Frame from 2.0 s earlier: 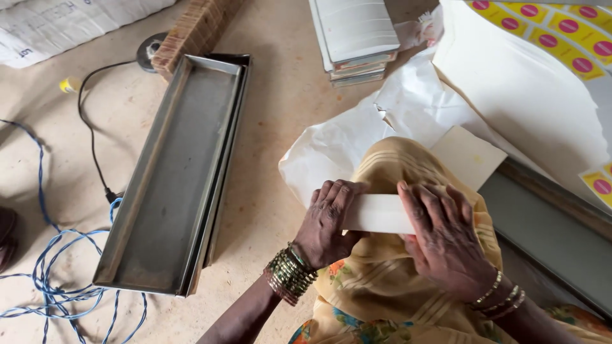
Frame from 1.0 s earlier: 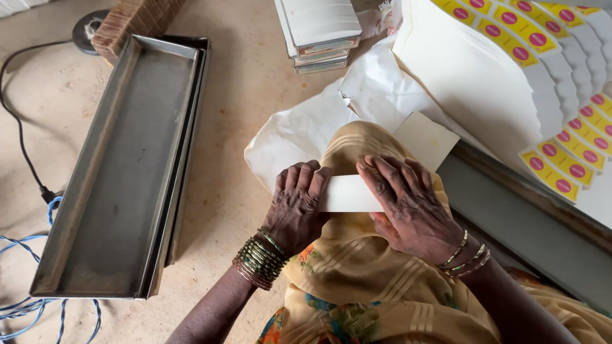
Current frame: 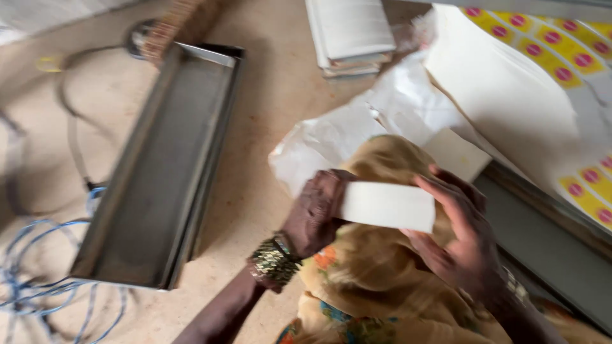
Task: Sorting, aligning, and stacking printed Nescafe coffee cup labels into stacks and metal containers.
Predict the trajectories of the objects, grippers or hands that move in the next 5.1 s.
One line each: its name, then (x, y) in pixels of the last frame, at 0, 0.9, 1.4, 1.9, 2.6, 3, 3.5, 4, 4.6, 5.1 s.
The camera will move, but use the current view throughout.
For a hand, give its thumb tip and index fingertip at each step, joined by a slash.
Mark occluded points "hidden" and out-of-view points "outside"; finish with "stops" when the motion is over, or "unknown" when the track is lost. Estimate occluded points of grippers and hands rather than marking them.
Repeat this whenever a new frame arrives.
stack of yellow Nescafe cup labels: (384, 205) (379, 192) (378, 186) (376, 198) (380, 202) (383, 192) (381, 196) (408, 197) (441, 193) (545, 205)
left hand: (349, 215)/(345, 176) (356, 221)/(341, 172) (354, 218)/(331, 159) (345, 224)/(336, 174) (343, 220)/(342, 174) (350, 217)/(344, 174) (346, 215)/(345, 166) (389, 225)/(408, 169) (400, 219)/(420, 162) (458, 207)/(472, 145)
right hand: (407, 227)/(422, 179) (403, 221)/(423, 169) (383, 227)/(415, 178) (381, 228)/(403, 178) (389, 226)/(398, 175) (395, 219)/(409, 172) (390, 219)/(396, 170) (400, 221)/(420, 167) (416, 219)/(437, 171) (526, 202)/(573, 203)

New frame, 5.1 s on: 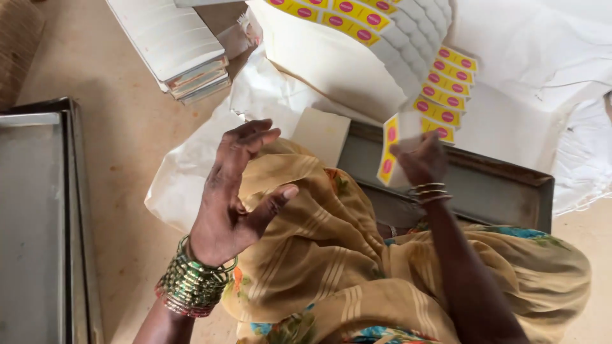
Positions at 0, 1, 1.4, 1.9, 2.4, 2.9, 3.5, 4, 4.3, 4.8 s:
stack of yellow Nescafe cup labels: (400, 148) (361, 144) (353, 141) (380, 145) stops
stack of yellow Nescafe cup labels: (452, 72) (452, 72) (452, 72) (452, 72) (452, 72) (452, 72) (452, 72) (452, 72) (452, 72) (486, 75)
left hand: (295, 192)/(278, 132) (312, 207)/(313, 170) (313, 207)/(315, 175) (398, 184)/(408, 164) (446, 66)/(448, 30) (457, 69)/(455, 31) (454, 73)/(456, 32) (451, 74)/(455, 33) (447, 76)/(451, 36) (446, 75)/(452, 35)
right hand: (391, 149)/(423, 137) (340, 164)/(368, 147) (334, 155)/(353, 127) (428, 141)/(444, 119) (470, 141)/(482, 133) (485, 46)/(485, 53) (474, 42)/(475, 43) (489, 34)/(487, 58) (489, 31)/(487, 55) (484, 59)/(494, 61)

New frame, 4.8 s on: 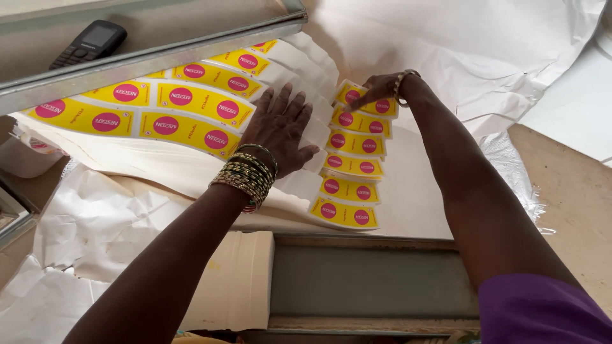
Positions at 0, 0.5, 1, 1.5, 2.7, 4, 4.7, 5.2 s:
stack of yellow Nescafe cup labels: (362, 120) (361, 119) (458, 106) (307, 260) outside outside outside outside
left hand: (315, 150)/(307, 104) (315, 146)/(305, 100) (309, 146)/(302, 105) (266, 266)/(260, 232) outside outside outside outside
right hand: (355, 105)/(366, 103) (356, 127)/(364, 115) (460, 103)/(466, 104) (315, 245)/(314, 207) outside outside outside outside

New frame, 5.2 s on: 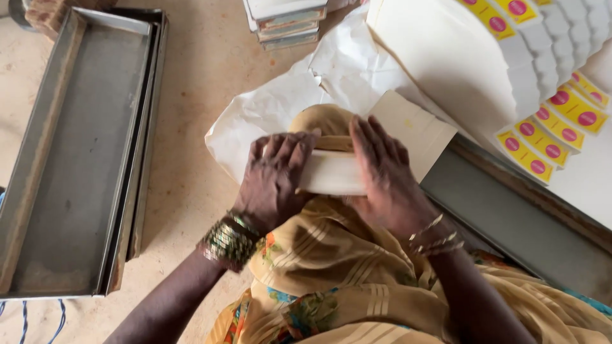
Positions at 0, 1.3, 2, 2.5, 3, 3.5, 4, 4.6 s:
stack of yellow Nescafe cup labels: (332, 172) (329, 175) (337, 192) (326, 170) (328, 168) (334, 163) (333, 165) (319, 161)
left hand: (319, 194)/(312, 125) (326, 198)/(298, 142) (310, 211)/(319, 155) (305, 194)/(302, 150) (300, 190)/(289, 138) (306, 185)/(283, 140) (313, 187)/(288, 140) (277, 196)/(252, 134)
right hand: (344, 196)/(356, 123) (333, 216)/(370, 140) (347, 218)/(362, 151) (343, 199)/(359, 124) (339, 189)/(368, 132) (349, 181)/(396, 123) (349, 189)/(364, 127) (341, 192)/(366, 124)

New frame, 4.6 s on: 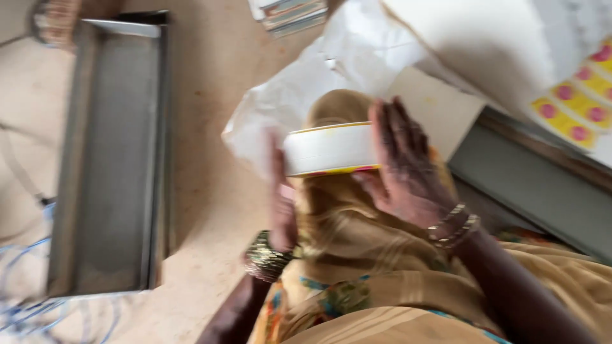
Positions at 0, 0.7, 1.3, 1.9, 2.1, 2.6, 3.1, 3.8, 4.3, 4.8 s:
stack of yellow Nescafe cup labels: (332, 149) (346, 156) (346, 151) (328, 164) (333, 161) (335, 159) (342, 153) (328, 162) (325, 161) (318, 156)
left hand: (291, 188)/(262, 127) (329, 188)/(292, 124) (324, 176)/(304, 129) (308, 188)/(297, 134) (304, 191)/(303, 132) (299, 184)/(302, 131) (309, 180)/(302, 134) (312, 183)/(300, 133) (316, 185)/(281, 124) (331, 213)/(260, 138)
right hand: (356, 178)/(378, 106) (376, 175)/(385, 114) (447, 153)/(402, 115) (344, 189)/(354, 119) (355, 185)/(357, 112) (359, 177)/(359, 110) (372, 199)/(413, 115) (346, 184)/(345, 124) (353, 181)/(349, 131) (352, 179)/(344, 120)

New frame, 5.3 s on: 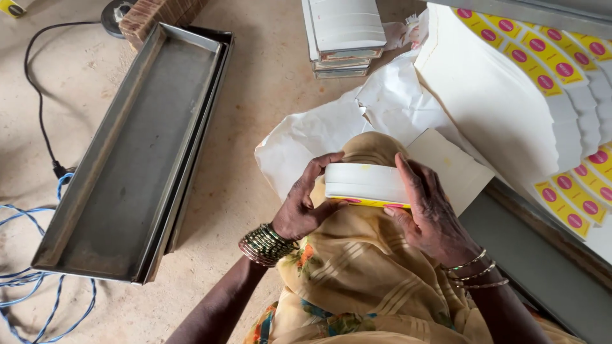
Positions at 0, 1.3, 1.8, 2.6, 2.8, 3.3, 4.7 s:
stack of yellow Nescafe cup labels: (368, 185) (377, 184) (372, 189) (376, 187) (376, 189) (378, 193) (395, 198)
left hand: (343, 207)/(339, 153) (346, 207)/(337, 163) (346, 211)/(346, 169) (384, 216)/(377, 153) (355, 211)/(349, 153) (348, 207)/(356, 162) (350, 210)/(377, 165)
right hand: (388, 208)/(401, 154) (411, 207)/(461, 153) (395, 209)/(402, 156) (371, 217)/(405, 168) (393, 217)/(417, 171) (394, 217)/(416, 168) (401, 226)/(425, 178)

